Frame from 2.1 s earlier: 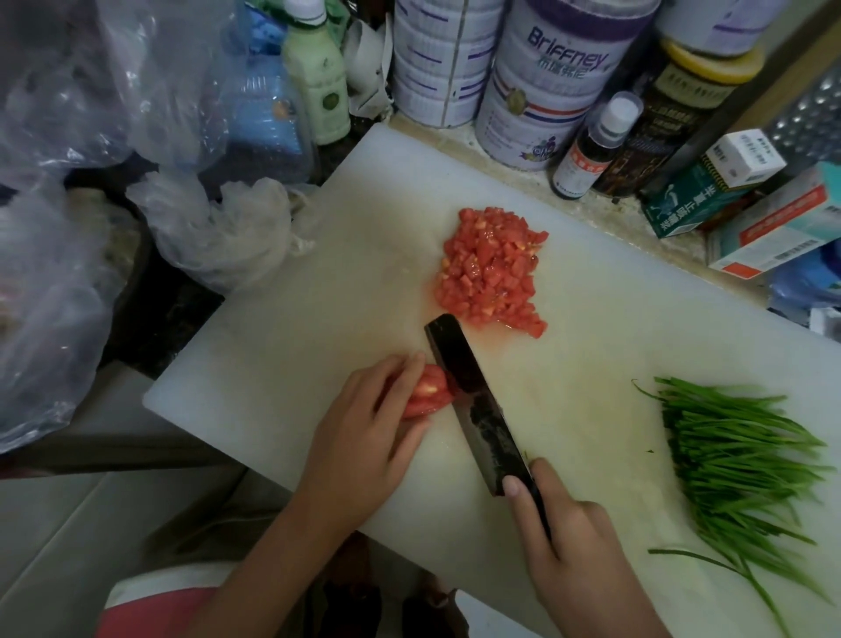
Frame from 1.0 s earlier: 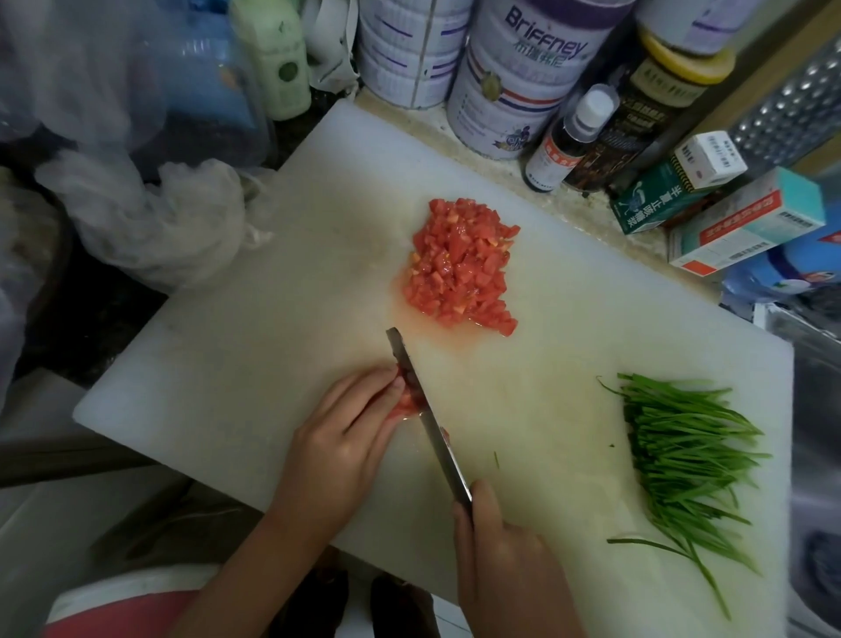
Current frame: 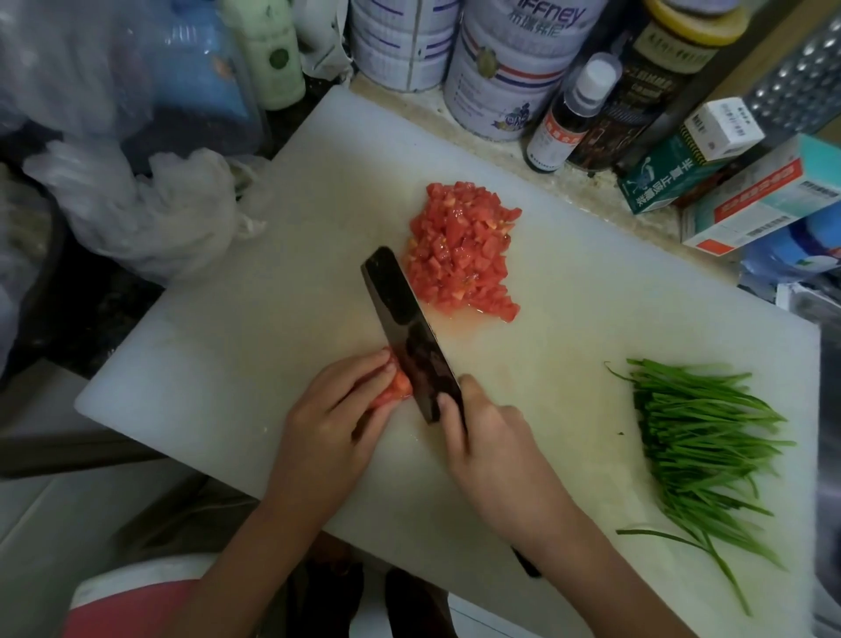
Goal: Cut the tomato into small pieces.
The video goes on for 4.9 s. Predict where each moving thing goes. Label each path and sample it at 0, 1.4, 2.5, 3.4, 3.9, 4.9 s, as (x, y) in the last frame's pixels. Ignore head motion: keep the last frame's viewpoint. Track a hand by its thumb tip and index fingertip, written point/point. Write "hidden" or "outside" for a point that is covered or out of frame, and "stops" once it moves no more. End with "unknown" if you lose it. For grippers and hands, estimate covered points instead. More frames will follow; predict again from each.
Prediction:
black kitchen cleaver: (418, 347) (400, 365) (432, 351) (397, 386) (387, 381) (409, 391)
left hand: (392, 394)/(386, 360) (379, 392)/(377, 370) (387, 394)/(379, 356) (371, 393)/(369, 393) (366, 396)/(361, 396) (372, 397)/(367, 390)
right hand: (436, 388)/(438, 395) (427, 417)/(430, 391) (461, 420)/(463, 436) (430, 449)/(444, 462) (416, 529)/(434, 454) (427, 444)/(434, 436)

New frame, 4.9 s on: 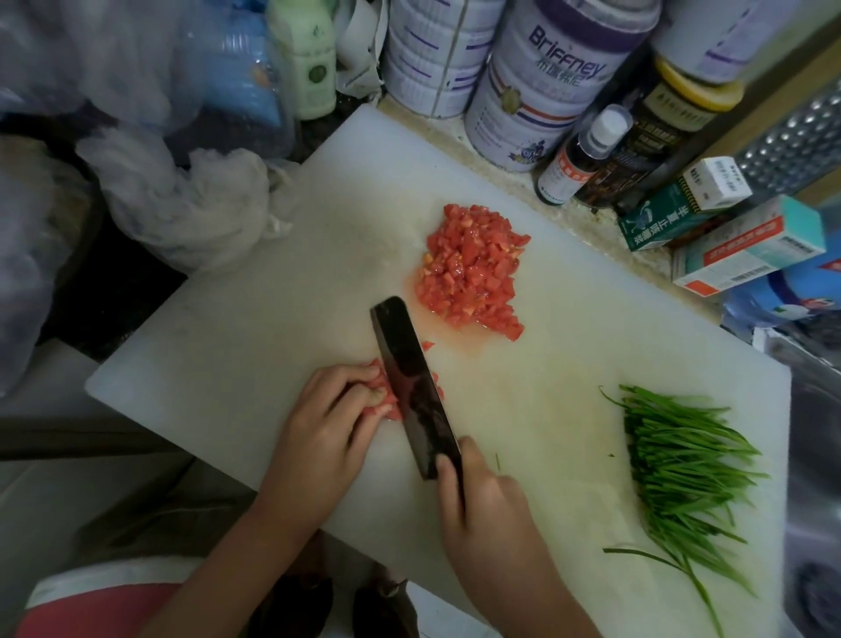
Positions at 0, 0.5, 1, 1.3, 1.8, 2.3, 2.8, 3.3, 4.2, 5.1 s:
black kitchen cleaver: (419, 399) (419, 396) (406, 395) (404, 398) (383, 378) (389, 372) (397, 356) (403, 382) (368, 377) (393, 391)
red tomato portion: (394, 392) (378, 394) (387, 389) (392, 387) (398, 387) (396, 389) (377, 396) (377, 391) (396, 387) (385, 393)
left hand: (381, 402)/(376, 395) (378, 412)/(370, 384) (363, 405)/(363, 386) (360, 399)/(363, 387) (360, 405)/(363, 394) (363, 405)/(364, 395) (361, 404)/(360, 393) (356, 411)/(354, 385) (349, 406)/(349, 394) (347, 407)/(349, 394)
right hand: (436, 451)/(440, 444) (451, 467)/(457, 484) (425, 470)/(439, 472) (424, 475)/(442, 478) (405, 448)/(412, 444) (406, 430)/(409, 419) (410, 404)/(418, 413) (416, 467)/(434, 488) (389, 447)/(401, 450) (405, 448)/(411, 461)

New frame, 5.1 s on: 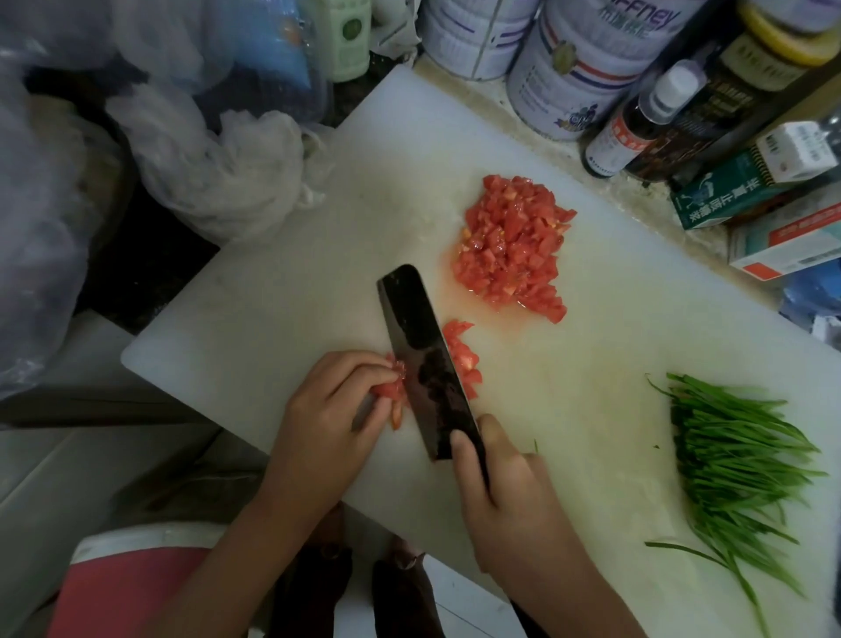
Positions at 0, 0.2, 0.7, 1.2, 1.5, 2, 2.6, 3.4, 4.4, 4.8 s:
black kitchen cleaver: (434, 374) (445, 350) (413, 375) (391, 347) (404, 364) (439, 419) (414, 398) (411, 382) (456, 372) (444, 374)
red tomato portion: (420, 375) (405, 380) (433, 367) (433, 363) (436, 364) (443, 365) (434, 365) (438, 367) (418, 374) (425, 369)
left hand: (382, 388)/(384, 375) (392, 394)/(385, 364) (379, 391)/(376, 383) (377, 387)/(373, 387) (379, 383)/(372, 387) (376, 381)/(371, 374) (376, 395)/(366, 380) (376, 388)/(371, 381) (409, 402)/(393, 345) (434, 403)/(403, 340)
right hand: (447, 434)/(452, 447) (465, 442)/(474, 462) (437, 446)/(451, 457) (417, 400)/(420, 381) (427, 412)/(430, 400) (466, 473)/(472, 469) (444, 477)/(459, 487) (430, 436)/(434, 426) (482, 437)/(489, 456) (466, 451)/(475, 445)

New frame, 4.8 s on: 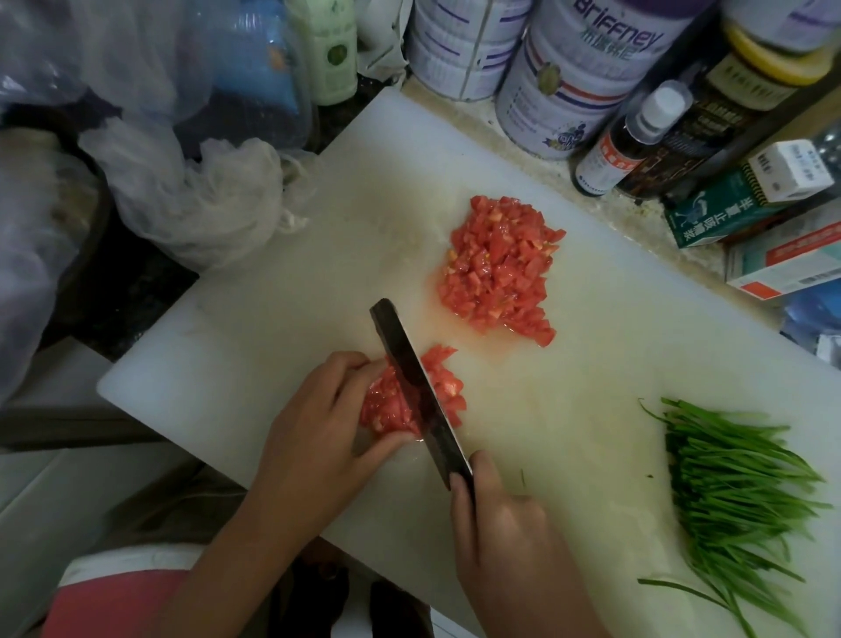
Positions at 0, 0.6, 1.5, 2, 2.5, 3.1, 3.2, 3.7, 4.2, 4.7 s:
black kitchen cleaver: (426, 401) (434, 418) (482, 415) (484, 415) (559, 312) (613, 275) (612, 279) (435, 409) (460, 330) (459, 346)
red tomato portion: (407, 396) (402, 392) (435, 378) (430, 368) (493, 258) (521, 252) (523, 256) (493, 258) stops
left hand: (414, 432)/(386, 365) (389, 415)/(385, 373) (431, 371)/(395, 336) (449, 356)/(433, 322) (509, 242)/(497, 214) (529, 210)/(511, 189) (534, 208)/(514, 197) (342, 189)/(359, 185) (283, 293)/(305, 280) (298, 260)/(314, 249)
right hand: (446, 483)/(458, 475) (464, 471)/(464, 461) (491, 462)/(470, 467) (489, 464)/(479, 498) (563, 361)/(535, 381) (618, 325)/(603, 326) (619, 325)/(603, 340) (509, 446)/(500, 475) (510, 359)/(506, 371) (517, 370)/(509, 372)

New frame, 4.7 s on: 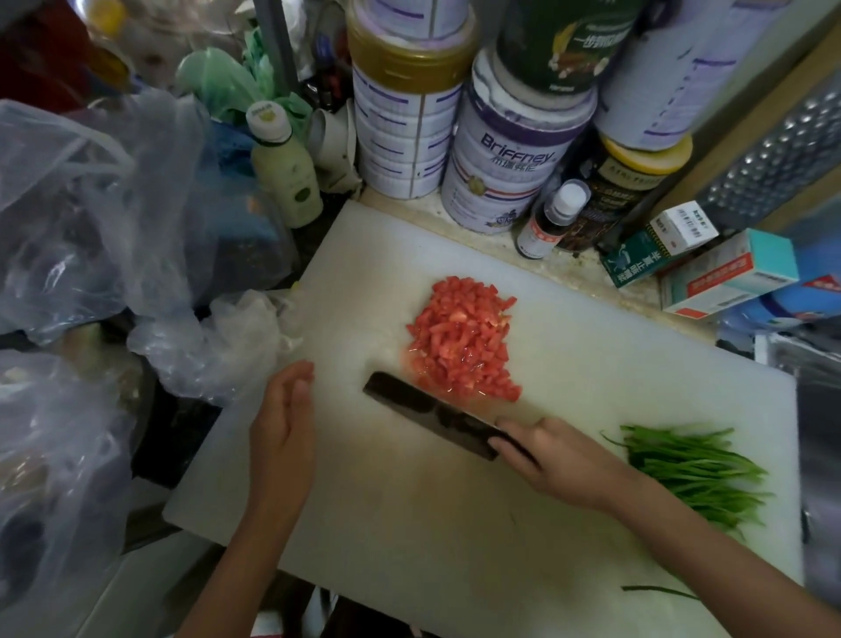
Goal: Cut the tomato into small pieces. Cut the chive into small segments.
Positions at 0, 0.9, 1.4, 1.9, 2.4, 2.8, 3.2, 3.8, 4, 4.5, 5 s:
black kitchen cleaver: (442, 421) (596, 390) (810, 486) outside outside outside outside outside outside (734, 562) (605, 595)
bunch of green chives: (694, 471) (694, 471) (694, 471) (685, 511) (673, 487) (675, 477) (662, 470) (646, 499) (625, 512) (566, 494) (467, 458)
left hand: (302, 384)/(312, 364) (418, 351)/(429, 328) (629, 460)/(617, 410) (696, 615)/(737, 487) (690, 567)/(695, 446) (698, 535)/(710, 421) (692, 510)/(687, 448) (670, 529)/(672, 489) (658, 538)/(651, 495) (568, 545)/(588, 501) (495, 490)/(506, 436)
right hand: (489, 437)/(486, 434) (636, 452)/(640, 473) (840, 544)/outside outside outside outside outside outside outside outside/(754, 633) outside

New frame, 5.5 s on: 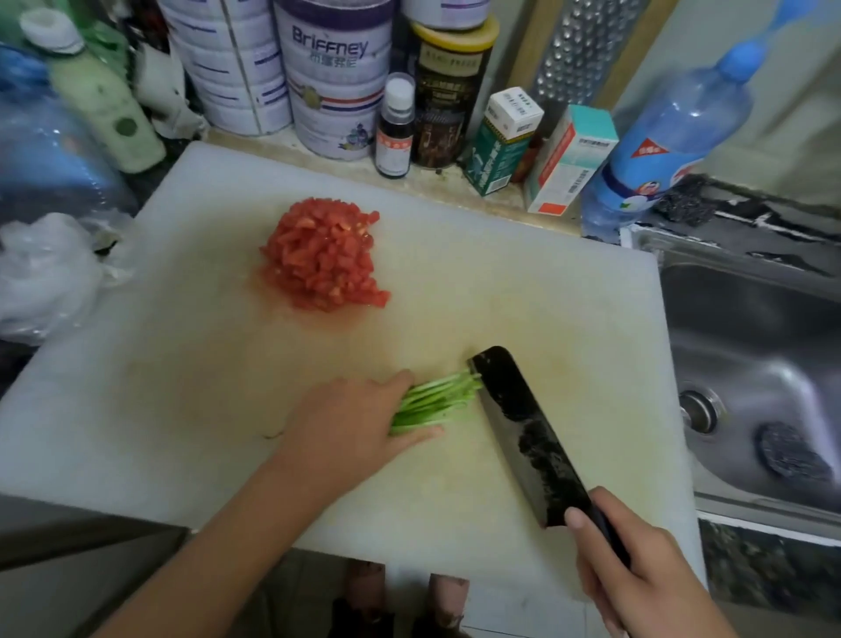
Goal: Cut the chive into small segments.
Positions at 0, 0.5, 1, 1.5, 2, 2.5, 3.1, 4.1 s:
black kitchen cleaver: (532, 446) (595, 402) (579, 382) (569, 372) (571, 371) (599, 374) (577, 389) (535, 340)
bunch of green chives: (392, 412) (461, 387) (459, 392) (457, 396) (460, 396) (450, 399) stops
left hand: (453, 438)/(409, 388) (515, 395)/(503, 345) (507, 385)/(488, 343) (515, 383)/(485, 339) (530, 395)/(508, 355) (500, 396)/(506, 358) (526, 400)/(513, 357) (523, 389)/(515, 383)
right hand: (562, 516)/(588, 553) (617, 460)/(647, 498) (607, 446)/(607, 457) (609, 438)/(590, 447) (602, 430)/(600, 443) (644, 430)/(639, 447) (625, 457)/(605, 444) (560, 383)/(562, 389)

